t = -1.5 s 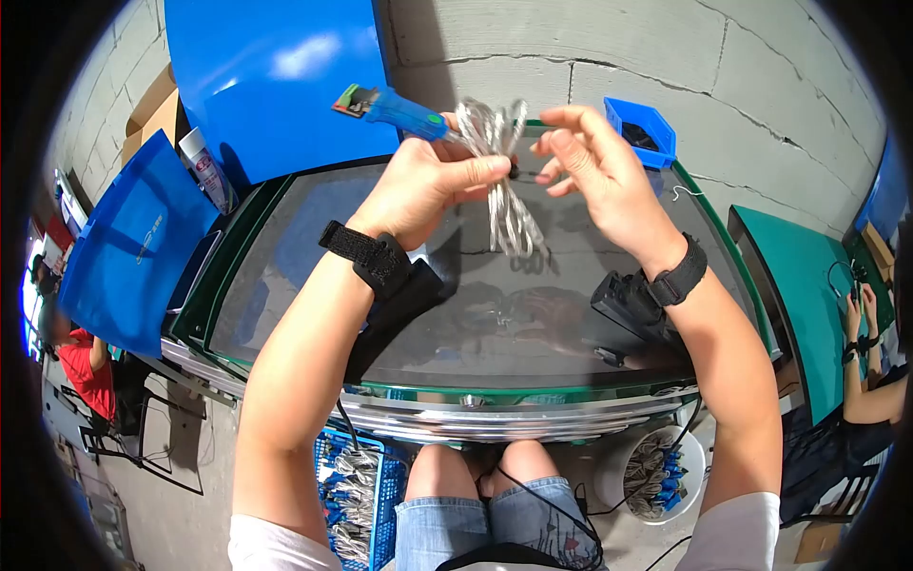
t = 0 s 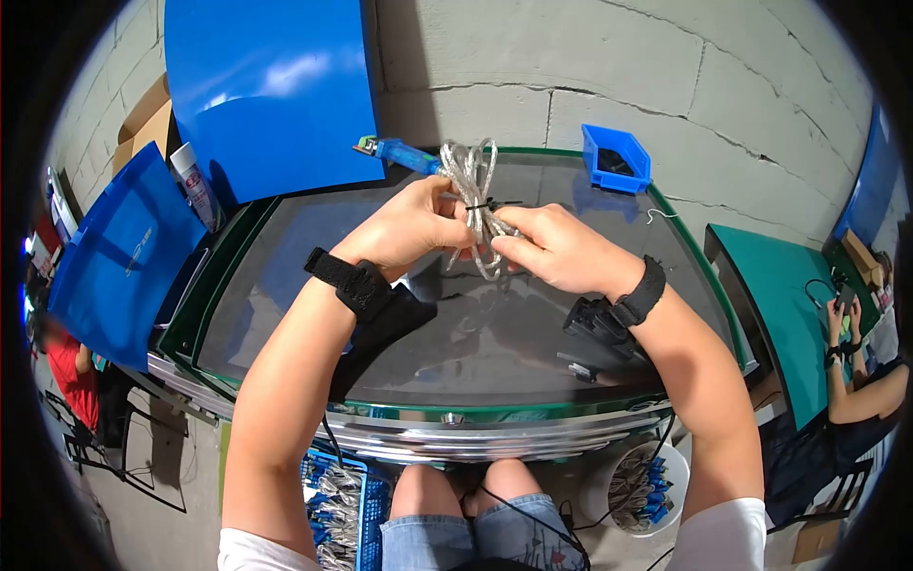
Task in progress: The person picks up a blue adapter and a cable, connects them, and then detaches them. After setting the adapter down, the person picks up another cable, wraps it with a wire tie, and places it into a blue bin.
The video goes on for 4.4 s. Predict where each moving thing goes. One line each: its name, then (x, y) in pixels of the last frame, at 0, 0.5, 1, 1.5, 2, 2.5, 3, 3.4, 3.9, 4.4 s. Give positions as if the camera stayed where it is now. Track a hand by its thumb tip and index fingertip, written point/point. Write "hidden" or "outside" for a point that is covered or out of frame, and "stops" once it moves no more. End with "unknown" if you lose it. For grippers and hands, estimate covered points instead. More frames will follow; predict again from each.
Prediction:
coiled silver cable with blue adapter: (475, 204) (475, 208) (477, 211) (471, 204) (455, 196) (437, 182) (439, 185) (437, 180) stops
left hand: (474, 239)/(480, 209) (474, 239)/(474, 214) (471, 245)/(480, 211) (484, 237)/(486, 208) (468, 229)/(471, 199) (469, 192)/(457, 178) (466, 185)/(459, 186) (465, 183)/(458, 174) (462, 184)/(451, 165) (459, 182)/(459, 181)
right hand: (501, 242)/(493, 238) (498, 250)/(495, 247) (498, 251)/(497, 245) (495, 249)/(491, 245) (495, 239)/(475, 242) (496, 240)/(491, 224) (509, 210)/(504, 238) (505, 208)/(501, 231) (507, 206)/(500, 222) (501, 228)/(498, 236)

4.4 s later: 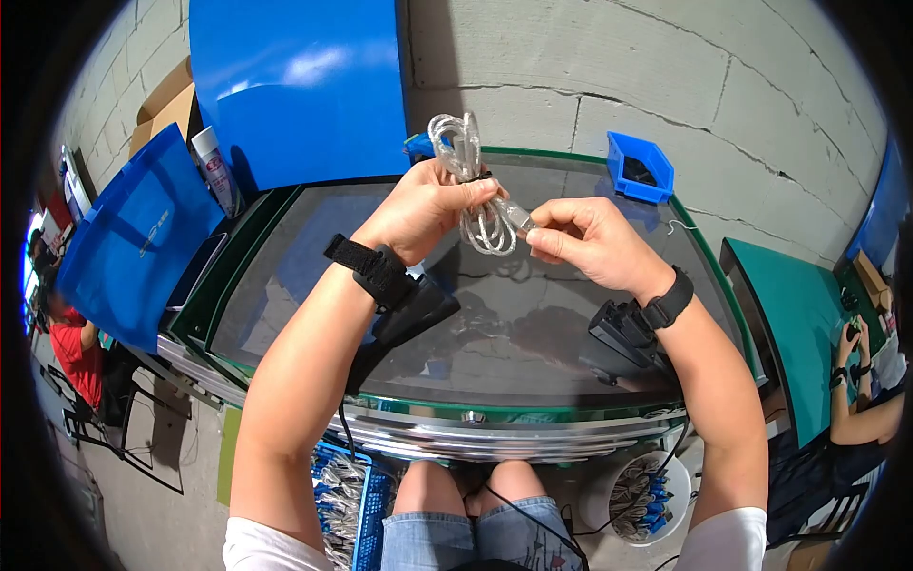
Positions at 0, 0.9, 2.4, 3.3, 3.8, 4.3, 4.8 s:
coiled silver cable with blue adapter: (471, 177) (473, 184) (536, 223) (542, 216) (488, 212) (221, 470) (306, 516)
left hand: (495, 182)/(494, 181) (501, 197)/(493, 178) (543, 261)/(548, 249) (550, 244)/(550, 230) (500, 249)/(500, 226) (236, 480)/(238, 470) (312, 513)/(308, 517)
right hand: (534, 231)/(530, 238) (534, 240)/(532, 244) (536, 204)/(542, 190) (546, 200)/(563, 121) (572, 194)/(563, 143) (631, 412)/(623, 367) (630, 377)/(628, 342)

